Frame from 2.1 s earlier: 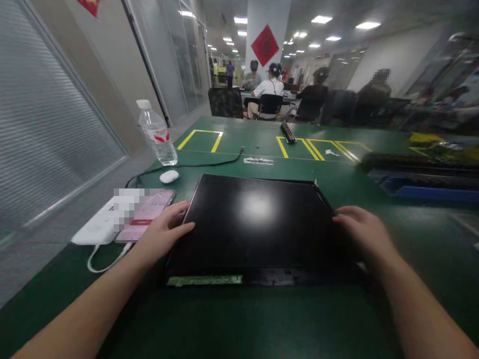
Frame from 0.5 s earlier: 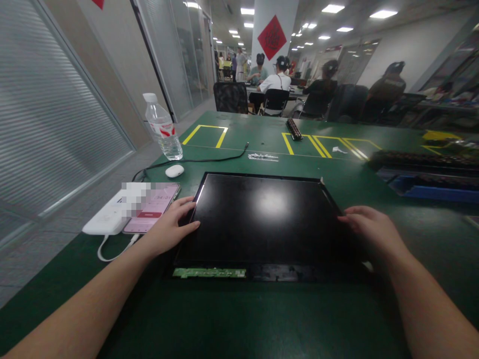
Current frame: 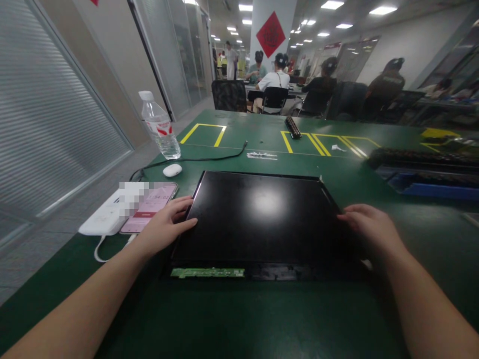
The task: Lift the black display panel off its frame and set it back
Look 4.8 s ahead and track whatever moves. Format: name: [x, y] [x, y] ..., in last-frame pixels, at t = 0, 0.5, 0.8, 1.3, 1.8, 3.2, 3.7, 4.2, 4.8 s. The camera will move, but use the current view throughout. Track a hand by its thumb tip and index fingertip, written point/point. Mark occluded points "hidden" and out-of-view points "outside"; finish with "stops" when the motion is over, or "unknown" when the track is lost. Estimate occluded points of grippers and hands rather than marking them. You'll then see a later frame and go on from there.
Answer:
left hand: [202, 219]/[200, 204] [201, 221]/[199, 206] [199, 222]/[198, 206] [201, 225]/[203, 206] [195, 262]/[214, 224] [195, 219]/[198, 212] [188, 221]/[202, 211] [187, 221]/[201, 210] [189, 217]/[201, 203]
right hand: [344, 216]/[343, 212] [343, 215]/[343, 213] [345, 215]/[342, 212] [342, 214]/[342, 213] [333, 217]/[327, 208] [342, 215]/[337, 213] [341, 217]/[336, 218] stops

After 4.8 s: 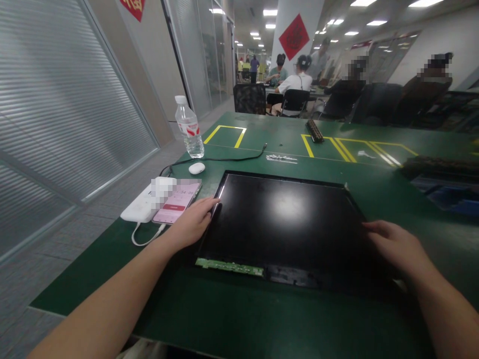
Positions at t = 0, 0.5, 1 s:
left hand: [211, 213]/[221, 201] [214, 206]/[216, 189] [222, 213]/[220, 195]

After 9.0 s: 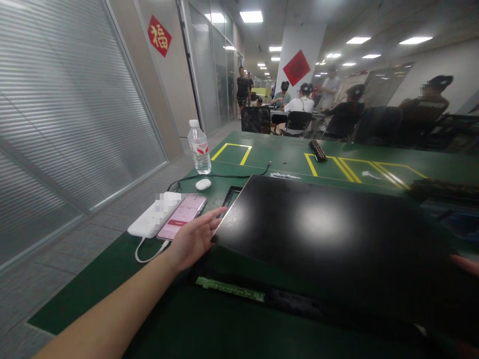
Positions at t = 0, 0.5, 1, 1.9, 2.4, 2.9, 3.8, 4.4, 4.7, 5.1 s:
black display panel: [329, 237] [307, 240] [283, 231] [275, 231] [282, 231] [283, 234] [278, 235] [279, 237] [283, 236] [284, 236]
left hand: [213, 214]/[228, 209] [208, 213]/[224, 208] [194, 211]/[209, 200] [194, 218]/[210, 195] [200, 230]/[214, 195] [202, 236]/[214, 199] [211, 221]/[217, 201] [218, 221]/[221, 201] [222, 224]/[224, 203] [224, 225]/[225, 205]

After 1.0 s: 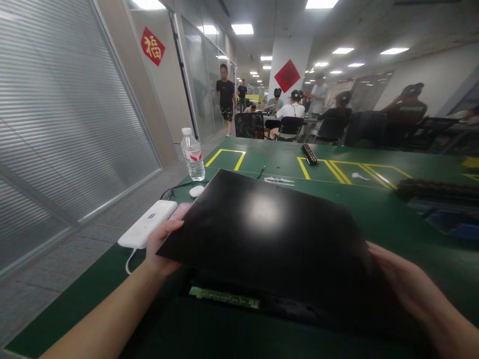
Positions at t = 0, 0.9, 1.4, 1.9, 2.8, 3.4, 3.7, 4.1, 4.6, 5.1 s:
left hand: [186, 220]/[201, 207] [186, 227]/[203, 202] [192, 238]/[207, 203] [194, 244]/[207, 207] [204, 229]/[209, 208] [211, 229]/[214, 208] [215, 231]/[217, 210] [217, 232]/[219, 212] stops
right hand: [364, 250]/[353, 242] [375, 249]/[369, 237] [382, 251]/[379, 236] [383, 250]/[381, 237] [374, 250]/[374, 238] [377, 249]/[378, 241] stops

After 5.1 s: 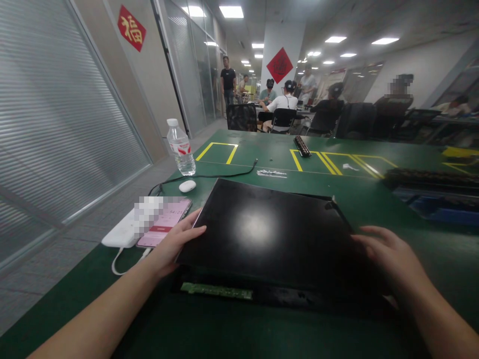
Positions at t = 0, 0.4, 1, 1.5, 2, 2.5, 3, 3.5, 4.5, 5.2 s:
left hand: [211, 226]/[214, 206] [214, 228]/[211, 209] [212, 222]/[211, 208] [211, 226]/[211, 214] [211, 233]/[212, 221] [207, 235]/[210, 223] [209, 237]/[212, 222] [206, 268]/[222, 237] [202, 275]/[227, 250] [204, 273]/[226, 247]

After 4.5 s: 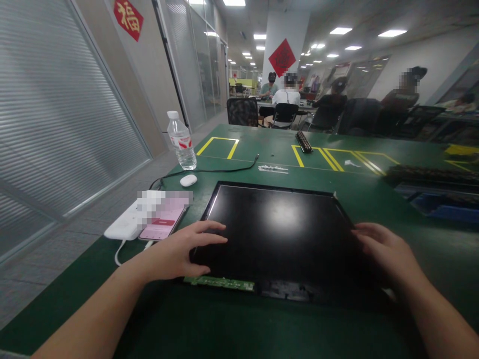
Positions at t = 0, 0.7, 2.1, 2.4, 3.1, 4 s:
left hand: [204, 268]/[228, 243] [206, 266]/[227, 241] [198, 229]/[210, 218] [198, 230]/[211, 218] [202, 225]/[213, 210] [213, 221]/[209, 206]

